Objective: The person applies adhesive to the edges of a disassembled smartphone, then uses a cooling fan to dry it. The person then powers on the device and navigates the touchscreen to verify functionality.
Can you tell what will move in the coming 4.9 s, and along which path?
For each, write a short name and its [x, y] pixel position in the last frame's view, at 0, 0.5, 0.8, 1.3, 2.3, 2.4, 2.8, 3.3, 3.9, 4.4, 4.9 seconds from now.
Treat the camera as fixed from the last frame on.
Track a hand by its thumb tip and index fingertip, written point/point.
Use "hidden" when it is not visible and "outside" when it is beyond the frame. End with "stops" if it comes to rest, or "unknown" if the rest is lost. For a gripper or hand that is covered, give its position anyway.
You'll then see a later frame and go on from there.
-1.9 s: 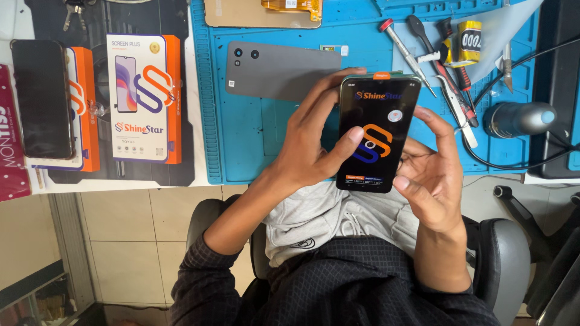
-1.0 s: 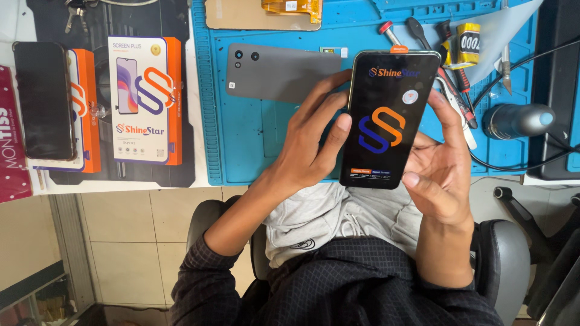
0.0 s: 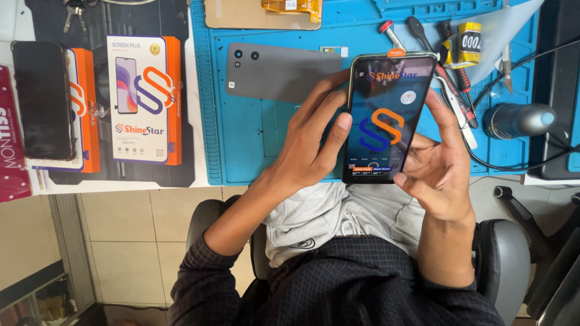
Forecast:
right hand: [396, 177]/[430, 89] [397, 177]/[429, 90] [394, 173]/[429, 91] [397, 177]/[431, 92] [400, 181]/[431, 93] [401, 181]/[430, 94] [403, 181]/[427, 93] [409, 181]/[431, 92] [417, 186]/[435, 93] [418, 188]/[438, 96] [406, 175]/[440, 95]

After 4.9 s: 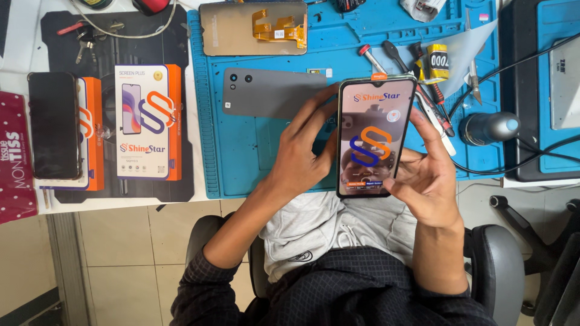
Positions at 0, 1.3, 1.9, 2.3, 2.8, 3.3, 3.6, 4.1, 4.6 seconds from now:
smartphone with ShineStar screen film: [372, 139] [375, 138] [378, 139] [379, 145] [375, 154] [381, 151] [377, 151] [338, 156] [340, 159]
left hand: [335, 132]/[341, 99] [340, 131]/[344, 100] [345, 142]/[346, 98] [341, 139]/[344, 90] [344, 153]/[345, 100] [345, 146]/[349, 90] [332, 133]/[338, 94] [294, 127]/[365, 131] [299, 133]/[367, 132]
right hand: [389, 182]/[412, 109] [352, 202]/[410, 109] [366, 204]/[418, 110] [380, 188]/[418, 117] [403, 176]/[412, 129] [449, 176]/[432, 123] [451, 178]/[430, 120] [409, 173]/[389, 118] [346, 207]/[357, 147]

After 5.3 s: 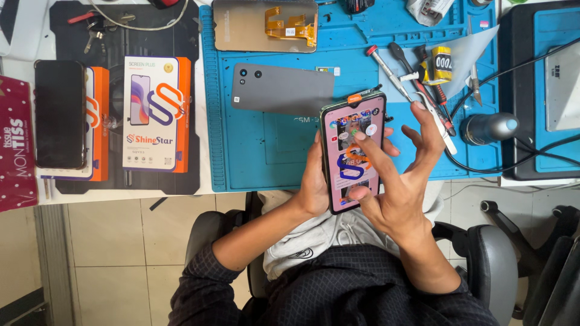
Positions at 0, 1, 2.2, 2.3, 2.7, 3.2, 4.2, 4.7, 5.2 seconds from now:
smartphone with ShineStar screen film: [353, 154] [355, 156] [360, 157] [359, 156] [347, 151] [339, 148] [307, 141] [318, 145] [340, 151]
left hand: [319, 127]/[381, 130] [320, 131]/[371, 124] [321, 138]/[375, 131] [321, 139]/[375, 132] [309, 132]/[371, 127] [297, 139]/[363, 122] [253, 138]/[334, 111] [266, 135]/[346, 117] [291, 130]/[369, 127]
right hand: [347, 184]/[361, 137] [356, 179]/[370, 133] [360, 171]/[368, 121] [355, 174]/[365, 125] [339, 196]/[347, 149] [348, 195]/[358, 152] [334, 222]/[344, 185] [339, 211]/[349, 166] [338, 195]/[343, 136]

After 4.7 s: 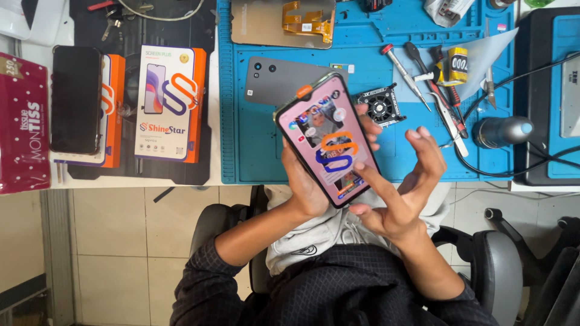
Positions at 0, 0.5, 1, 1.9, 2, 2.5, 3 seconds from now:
smartphone with ShineStar screen film: [330, 141] [351, 148] [324, 134] [362, 130] [379, 146] [392, 158] [390, 164]
left hand: [279, 129]/[359, 115] [304, 125]/[381, 126] [276, 107]/[362, 111] [300, 110]/[408, 99] [312, 127]/[415, 117] [338, 145]/[419, 151] [352, 145]/[422, 153]
right hand: [348, 209]/[359, 164] [349, 192]/[356, 133] [416, 183]/[412, 163] [449, 160]/[450, 160] [469, 149]/[467, 153] [433, 139]/[447, 115] [405, 148]/[413, 118]

